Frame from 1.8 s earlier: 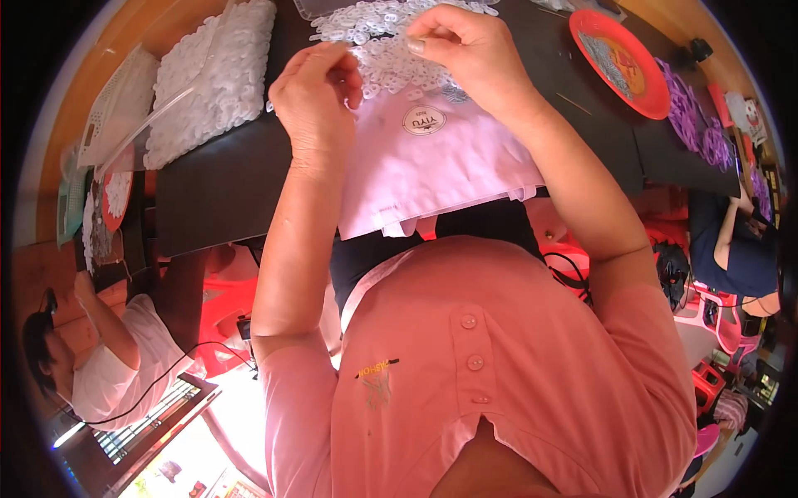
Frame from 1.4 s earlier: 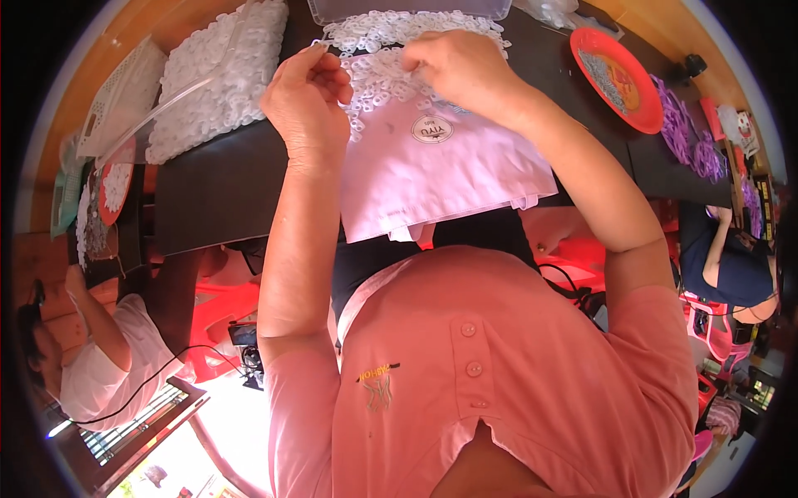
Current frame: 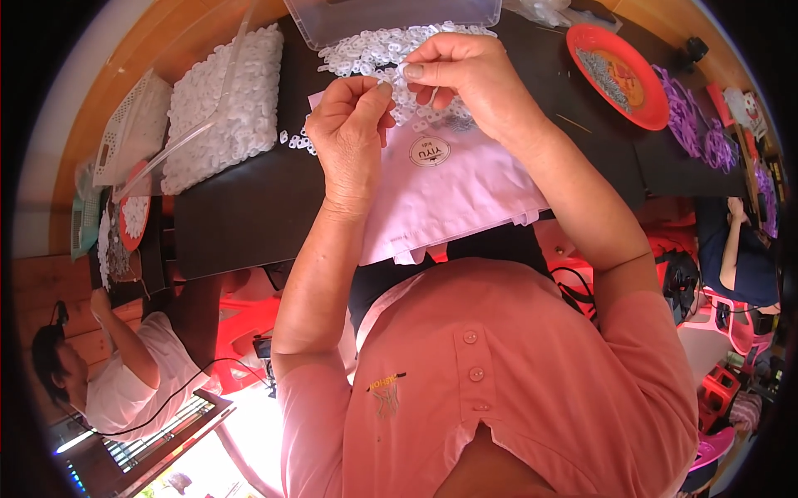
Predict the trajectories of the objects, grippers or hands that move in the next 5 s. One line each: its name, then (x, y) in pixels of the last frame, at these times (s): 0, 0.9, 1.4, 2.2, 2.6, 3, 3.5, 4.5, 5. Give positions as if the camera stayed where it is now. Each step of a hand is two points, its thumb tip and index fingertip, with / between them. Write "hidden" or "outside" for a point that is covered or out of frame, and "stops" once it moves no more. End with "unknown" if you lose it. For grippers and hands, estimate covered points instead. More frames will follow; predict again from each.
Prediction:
small white plastic cord-lock insert: (383, 82) (400, 93) (409, 91) (406, 103) (400, 111) hidden hidden hidden hidden
small white plastic cord-lock shell: (401, 72) (408, 84) (407, 83) (404, 95) (400, 107) hidden hidden hidden hidden
left hand: (383, 85)/(386, 90) (413, 98)/(407, 75) (407, 100)/(400, 77) (420, 109)/(402, 88) (419, 113)/(399, 96) (329, 72)/(301, 57) (357, 149)/(372, 136) (406, 135)/(414, 125) (412, 138)/(416, 129)
right hand: (411, 69)/(406, 72) (415, 80)/(419, 92) (411, 79)/(414, 93) (411, 88)/(417, 108) (407, 99)/(413, 119) (429, 47)/(428, 70) (436, 33)/(441, 55) (428, 45)/(443, 71) (425, 45)/(438, 69)

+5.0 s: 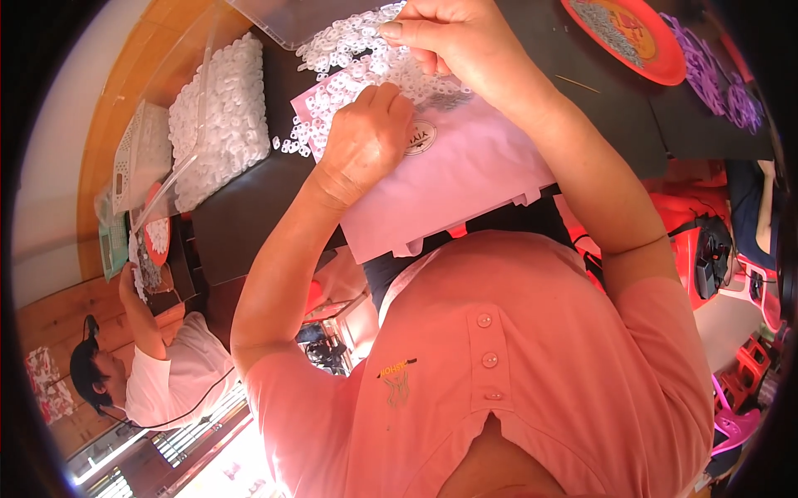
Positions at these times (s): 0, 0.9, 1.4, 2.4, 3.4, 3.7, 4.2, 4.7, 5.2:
small white plastic cord-lock insert: hidden (377, 72) (381, 65) (389, 53) (379, 73) (379, 73) (377, 73) (378, 74) (384, 71)
left hand: (402, 122)/(402, 113) (358, 70)/(372, 79) (404, 124)/(390, 112) (385, 68)/(384, 61) (368, 78)/(372, 69) (370, 78)/(371, 71) unknown
right hand: (382, 29)/(403, 51) (383, 65)/(380, 67) (407, 53)/(407, 53) (390, 43)/(391, 46) (396, 62)/(390, 58) (398, 65)/(390, 60) (397, 65)/(391, 62) (401, 69)/(389, 66) (401, 61)/(394, 54)

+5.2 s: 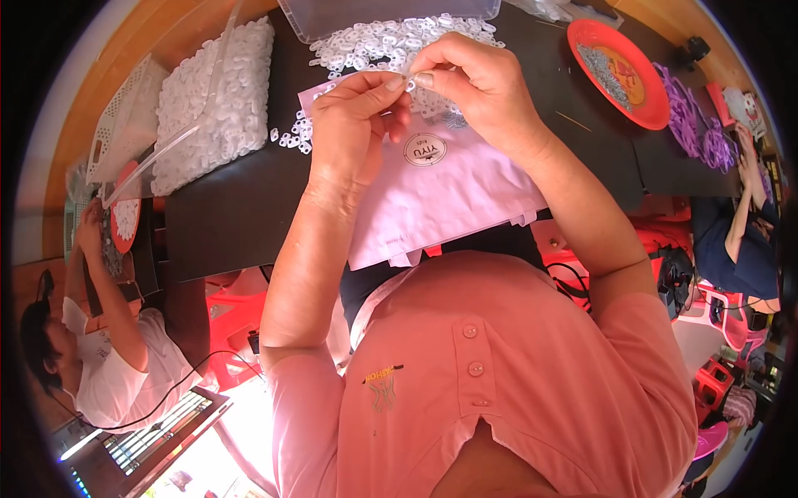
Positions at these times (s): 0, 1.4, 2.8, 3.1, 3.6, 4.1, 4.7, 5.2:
small white plastic cord-lock insert: (409, 81) hidden hidden (377, 68) (396, 74) (395, 74) (400, 77) (401, 76)
left hand: (396, 80)/(405, 84) (361, 74)/(367, 78) (357, 74)/(371, 70) (367, 73)/(376, 72) (385, 80)/(393, 82) stops
right hand: (429, 75)/(424, 67) (406, 36)/(403, 32) (366, 131)/(364, 123) (407, 71)/(401, 68) (417, 63)/(409, 59) (419, 63)/(410, 57) (417, 61)/(409, 58) (412, 62)/(407, 62)

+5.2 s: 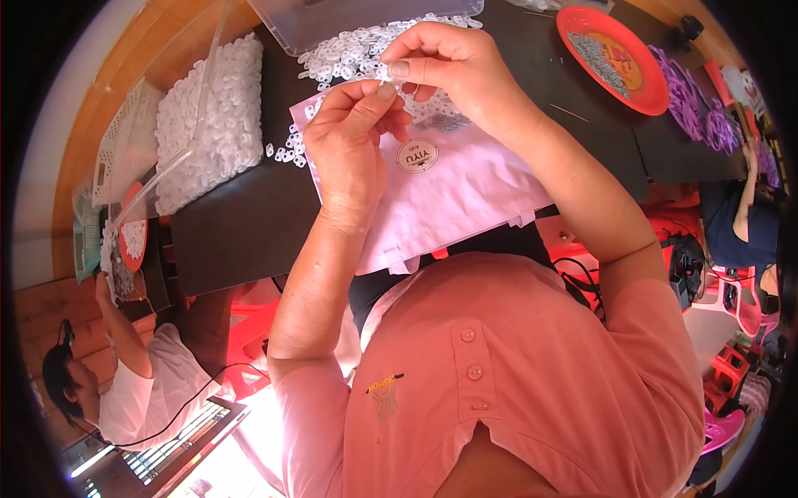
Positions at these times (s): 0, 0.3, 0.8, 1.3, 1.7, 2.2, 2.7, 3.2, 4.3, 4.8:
small white plastic cord-lock insert: (387, 82) (386, 84) (399, 97) (397, 114) (397, 119) (400, 116) (394, 118) (390, 88) (375, 83) (380, 83)
small white plastic cord-lock shell: (385, 72) (385, 74) (393, 88) (394, 107) (394, 114) (395, 109) (390, 111) (387, 78) (403, 59) (398, 66)
left hand: (376, 88)/(385, 89) (375, 90)/(379, 86) (414, 106)/(391, 80) (415, 118)/(387, 97) (417, 125)/(389, 103) (417, 122)/(391, 98) (417, 121)/(388, 97) (399, 93)/(381, 79) (371, 91)/(378, 94) (375, 90)/(384, 92)
right hand: (395, 68)/(390, 67) (397, 68)/(395, 76) (401, 74)/(406, 94) (400, 98)/(415, 119) (400, 102)/(411, 123) (401, 98)/(416, 117) (392, 98)/(403, 120) (391, 80)/(398, 92) (414, 53)/(413, 59) (404, 61)/(402, 71)

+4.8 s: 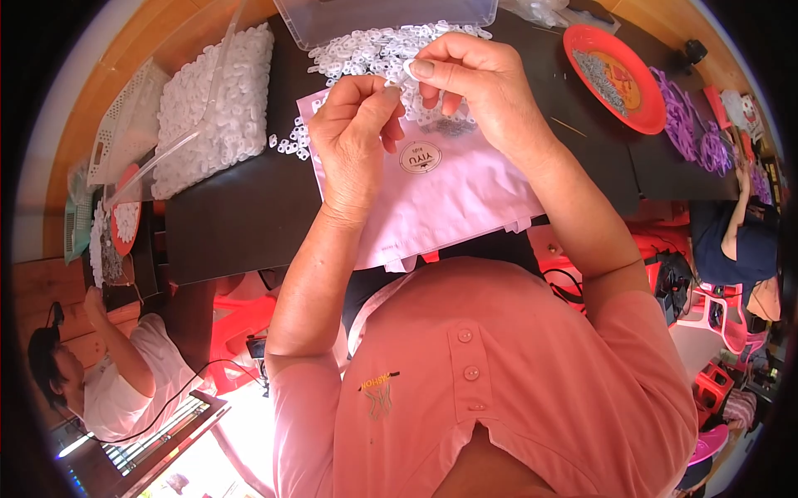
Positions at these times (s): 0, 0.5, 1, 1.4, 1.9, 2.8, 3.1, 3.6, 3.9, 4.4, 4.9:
small white plastic cord-lock insert: (391, 83) (391, 83) (392, 83) (392, 82) (398, 79) (412, 84) (421, 99) (419, 104) (417, 104) (417, 105) (414, 99)
small white plastic cord-lock shell: (411, 68) (411, 71) (409, 71) (400, 76) (408, 70) (413, 71) (418, 87) (415, 91) stops
right hand: (418, 64)/(414, 74) (416, 71)/(415, 76) (415, 71)/(411, 76) (409, 76)/(408, 83) (416, 70)/(417, 80) (421, 67)/(424, 78) (423, 76)/(429, 90) (419, 79)/(426, 98) (418, 78)/(422, 98) (418, 82)/(424, 100) (417, 82)/(419, 92)

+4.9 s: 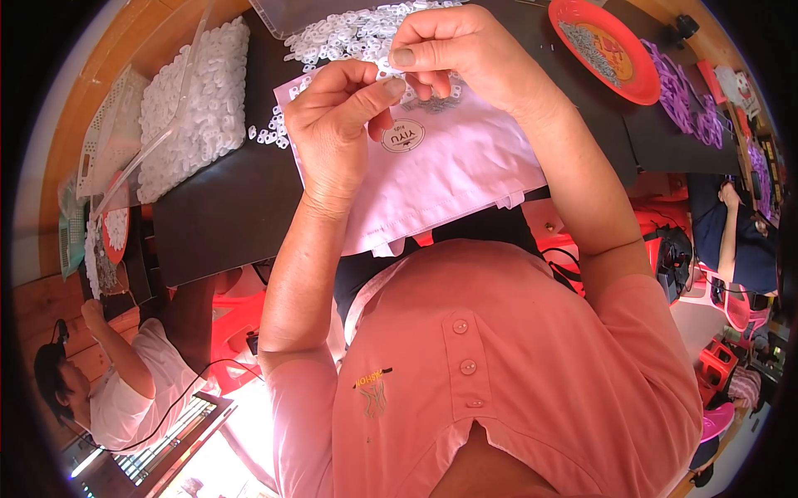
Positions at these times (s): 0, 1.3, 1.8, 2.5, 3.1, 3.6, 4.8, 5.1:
small white plastic cord-lock insert: (390, 75) (397, 77) (399, 81) (387, 89) (382, 92) (395, 80) (381, 61) (373, 64)
small white plastic cord-lock shell: (387, 63) (390, 66) (391, 72) (383, 84) (379, 87) (390, 72) (381, 50) (376, 55)
left hand: (397, 78)/(384, 82) (414, 87)/(390, 58) (418, 90)/(392, 66) (415, 95)/(384, 78) (414, 98)/(383, 82) (411, 89)/(390, 66) (375, 70)/(373, 65) (366, 71)/(371, 69)
right hand: (392, 57)/(395, 68) (397, 56)/(405, 75) (394, 60)/(403, 80) (387, 71)/(398, 90) (385, 77)/(395, 95) (395, 57)/(403, 78) (394, 45)/(393, 58) (386, 53)/(387, 67)

